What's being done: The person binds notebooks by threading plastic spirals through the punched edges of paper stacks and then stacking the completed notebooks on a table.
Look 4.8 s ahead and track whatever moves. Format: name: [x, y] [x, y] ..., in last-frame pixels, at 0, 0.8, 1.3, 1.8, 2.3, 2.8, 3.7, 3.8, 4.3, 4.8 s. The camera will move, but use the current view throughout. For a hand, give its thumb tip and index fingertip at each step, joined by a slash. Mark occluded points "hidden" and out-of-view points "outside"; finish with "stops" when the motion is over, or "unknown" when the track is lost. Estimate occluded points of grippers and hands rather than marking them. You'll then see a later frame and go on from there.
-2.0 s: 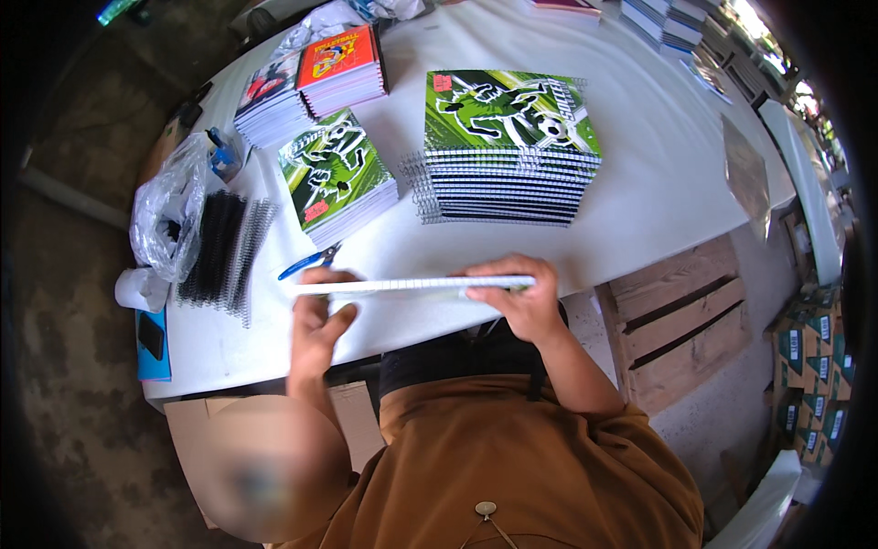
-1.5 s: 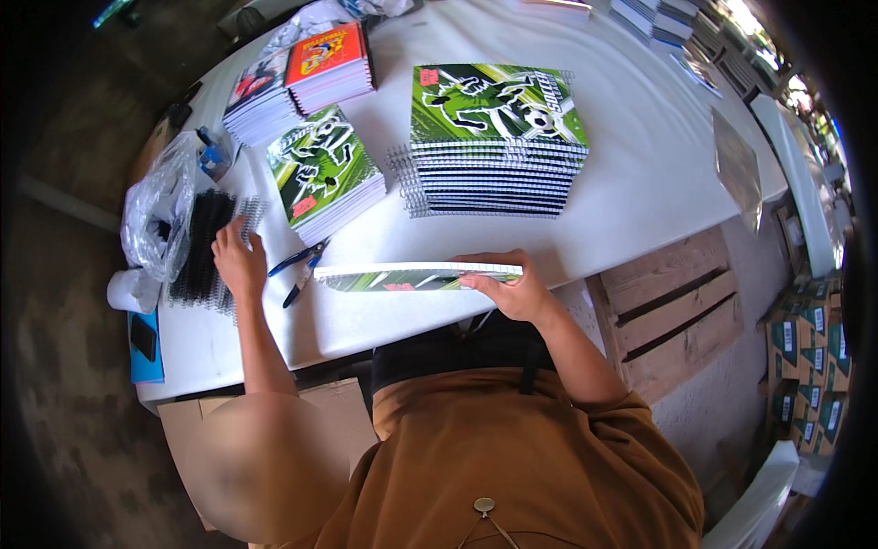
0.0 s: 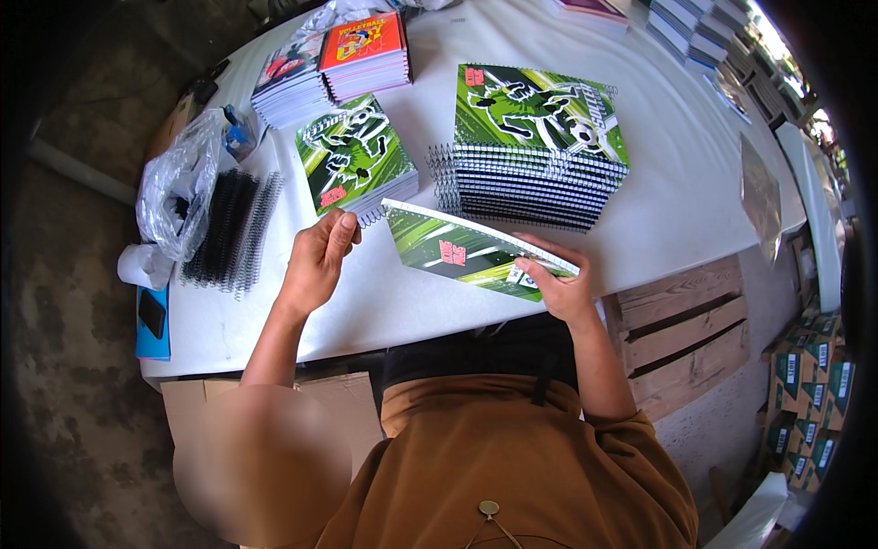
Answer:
green soccer notebook: hidden [469, 260] [469, 270] [462, 279] [442, 292] [444, 313] [455, 288] [455, 291] [443, 297] [442, 290]
black plastic spiral: [350, 228] [326, 220] [328, 237] [333, 237] [339, 246] [327, 268] [391, 261] [391, 245] [385, 254] [389, 253]
left hand: [354, 220]/[355, 241] [373, 237]/[367, 204] [373, 241]/[369, 223] [379, 261]/[369, 224] [426, 317]/[357, 249] [446, 351]/[406, 282] [453, 268]/[422, 252] [460, 262]/[417, 230] [464, 341]/[414, 264] [488, 341]/[470, 293]

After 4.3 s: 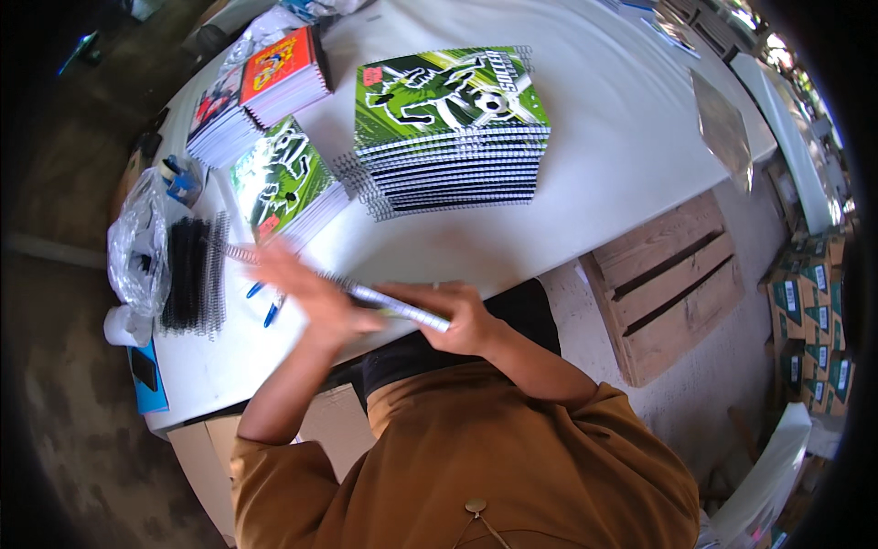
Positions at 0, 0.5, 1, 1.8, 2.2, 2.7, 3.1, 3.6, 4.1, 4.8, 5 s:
green soccer notebook: [384, 302] [380, 295] [370, 273] [406, 290] [452, 5] [440, 87] stops
black plastic spiral: [316, 273] [313, 274] [349, 261] [363, 258] outside [442, 45] stops
green soccer notebook: [283, 178] [283, 178] [283, 178] [283, 178] [283, 178] [283, 178] [287, 207] [405, 293] [391, 276] [397, 271] [399, 272]
black plastic spiral: hidden hidden hidden hidden hidden hidden hidden hidden hidden [240, 272] [224, 263]
left hand: [416, 341]/[341, 278] [440, 336]/[393, 297] [457, 378]/[425, 309] [394, 282]/[353, 250] [402, 81]/[402, 53] [322, 118]/[310, 122] [293, 271]/[296, 247] [328, 337]/[318, 316] [229, 254]/[228, 245] [231, 255]/[224, 262] [219, 251]/[215, 255]
right hand: [412, 310]/[385, 284] [418, 310]/[388, 282] [402, 303]/[387, 263] [435, 281]/[423, 248] [530, 108]/[572, 87] [535, 101]/[542, 90] [468, 246]/[474, 194] [466, 291]/[463, 241] [446, 272]/[428, 252] stops

